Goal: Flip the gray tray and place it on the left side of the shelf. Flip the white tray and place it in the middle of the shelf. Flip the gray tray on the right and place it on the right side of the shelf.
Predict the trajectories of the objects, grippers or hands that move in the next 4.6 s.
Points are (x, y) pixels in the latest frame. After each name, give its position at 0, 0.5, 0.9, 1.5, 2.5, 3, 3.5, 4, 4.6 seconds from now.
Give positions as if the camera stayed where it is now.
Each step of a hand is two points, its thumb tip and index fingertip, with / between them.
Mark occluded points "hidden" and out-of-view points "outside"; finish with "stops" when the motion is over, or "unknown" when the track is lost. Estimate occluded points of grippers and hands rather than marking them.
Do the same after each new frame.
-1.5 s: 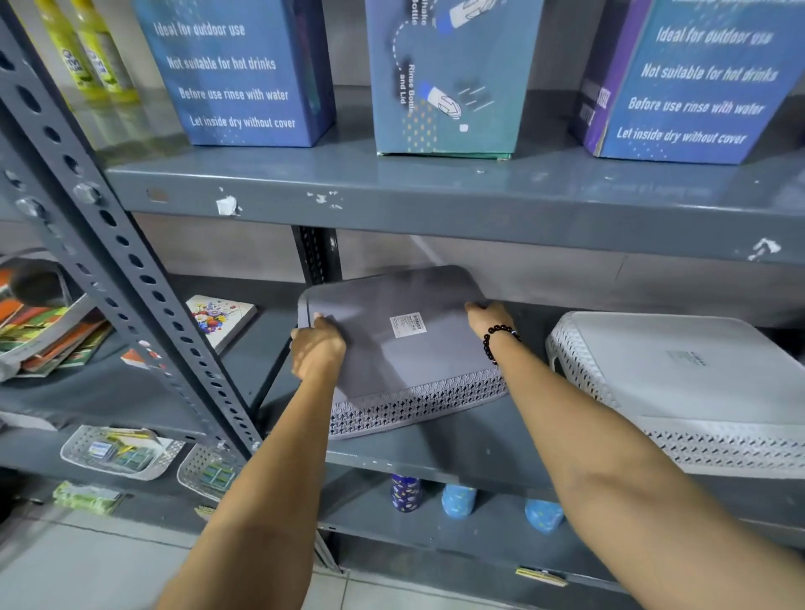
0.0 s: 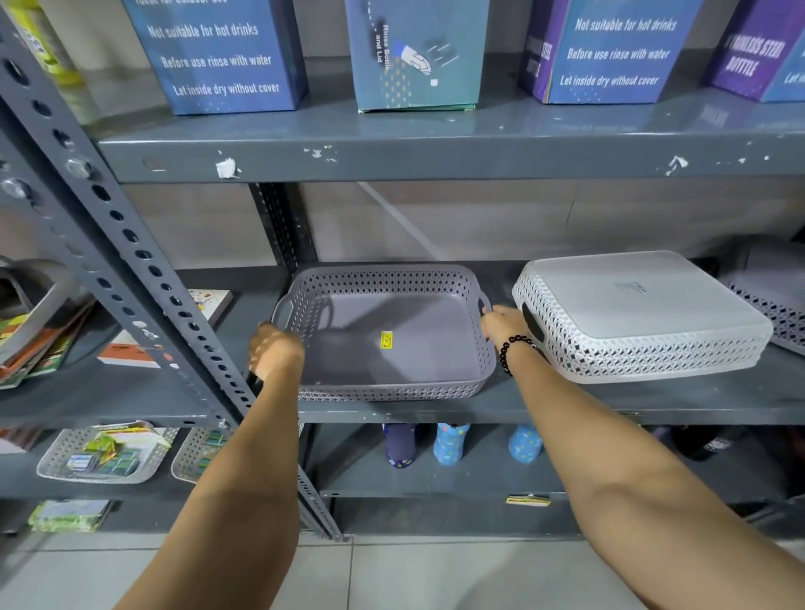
white perforated plastic tray: (636, 312) (636, 312) (636, 312) (631, 319) (622, 256) (613, 320) (605, 331) stops
gray perforated plastic tray: (772, 289) (772, 289) (772, 289) (772, 289) (772, 289) (772, 289) (772, 289) (772, 289) outside
left hand: (284, 341)/(278, 345) (288, 343)/(267, 334) (380, 306)/(358, 283) (568, 282)/(531, 265) (507, 225)/(513, 240) (504, 310)/(502, 311) (506, 326)/(484, 310) (621, 286)/(600, 278) (785, 254)/(745, 251)
right hand: (488, 328)/(490, 324) (487, 332)/(485, 329) (507, 303)/(522, 286) (692, 302)/(703, 286) (788, 245)/(738, 256) (722, 311)/(741, 312) (719, 339)/(708, 333) (776, 321)/(757, 322) outside

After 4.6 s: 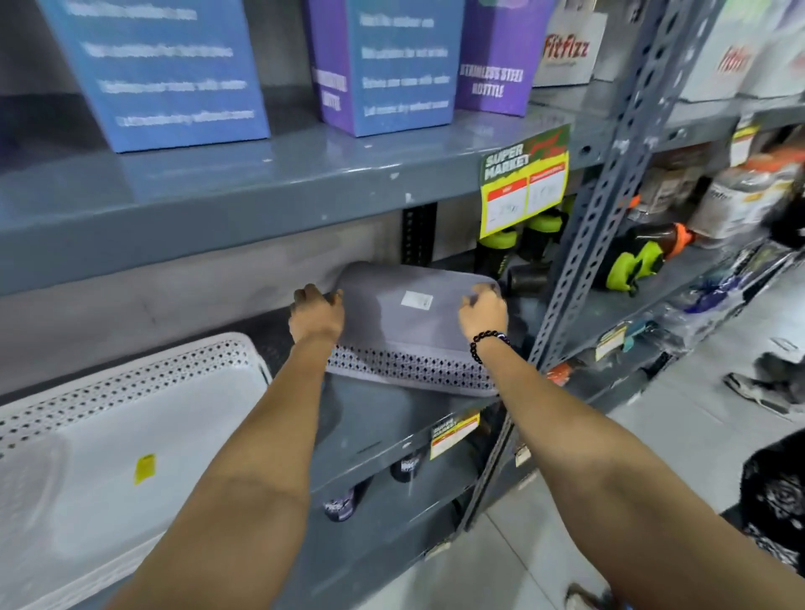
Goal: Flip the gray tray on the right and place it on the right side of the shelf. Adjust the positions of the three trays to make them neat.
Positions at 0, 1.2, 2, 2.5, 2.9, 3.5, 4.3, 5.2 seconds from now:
gray perforated plastic tray: (413, 325) (382, 298) (384, 352) stops
left hand: (334, 292)/(313, 294) (234, 295)/(268, 320) (285, 380)/(270, 373) (297, 380)/(267, 364) (169, 380)/(141, 380) outside outside outside
right hand: (470, 296)/(477, 289) (516, 261)/(486, 287) (489, 333)/(492, 324) (488, 335)/(484, 335) (382, 327)/(388, 300) (274, 380)/(287, 376) (279, 397)/(285, 366) (284, 381)/(270, 339)

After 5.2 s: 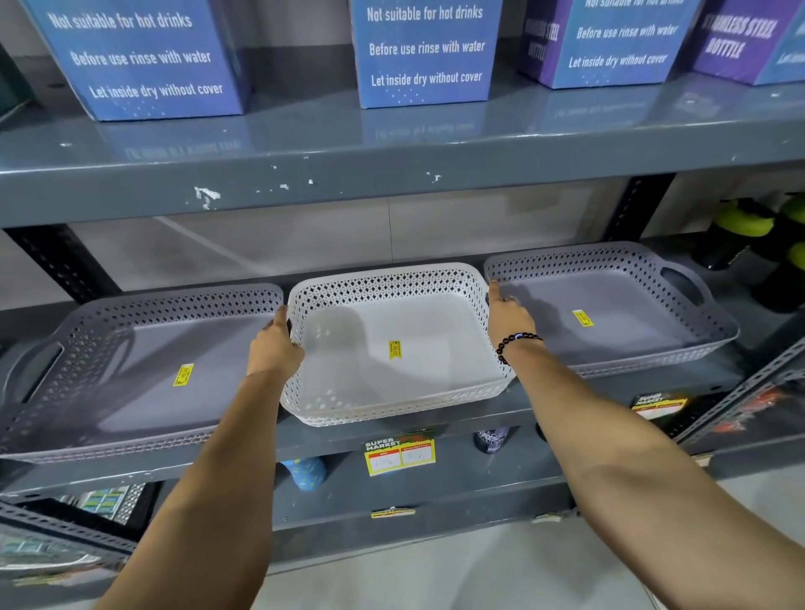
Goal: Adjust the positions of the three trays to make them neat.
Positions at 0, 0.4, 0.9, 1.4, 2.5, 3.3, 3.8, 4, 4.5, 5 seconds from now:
left hand: (286, 350)/(280, 303) (285, 340)/(280, 305) (275, 346)/(280, 302) (272, 354)/(278, 307) (274, 349)/(279, 309) (276, 348)/(281, 312) (277, 346)/(280, 310) (279, 345)/(283, 310) (284, 342)/(284, 312) (287, 329)/(286, 310)

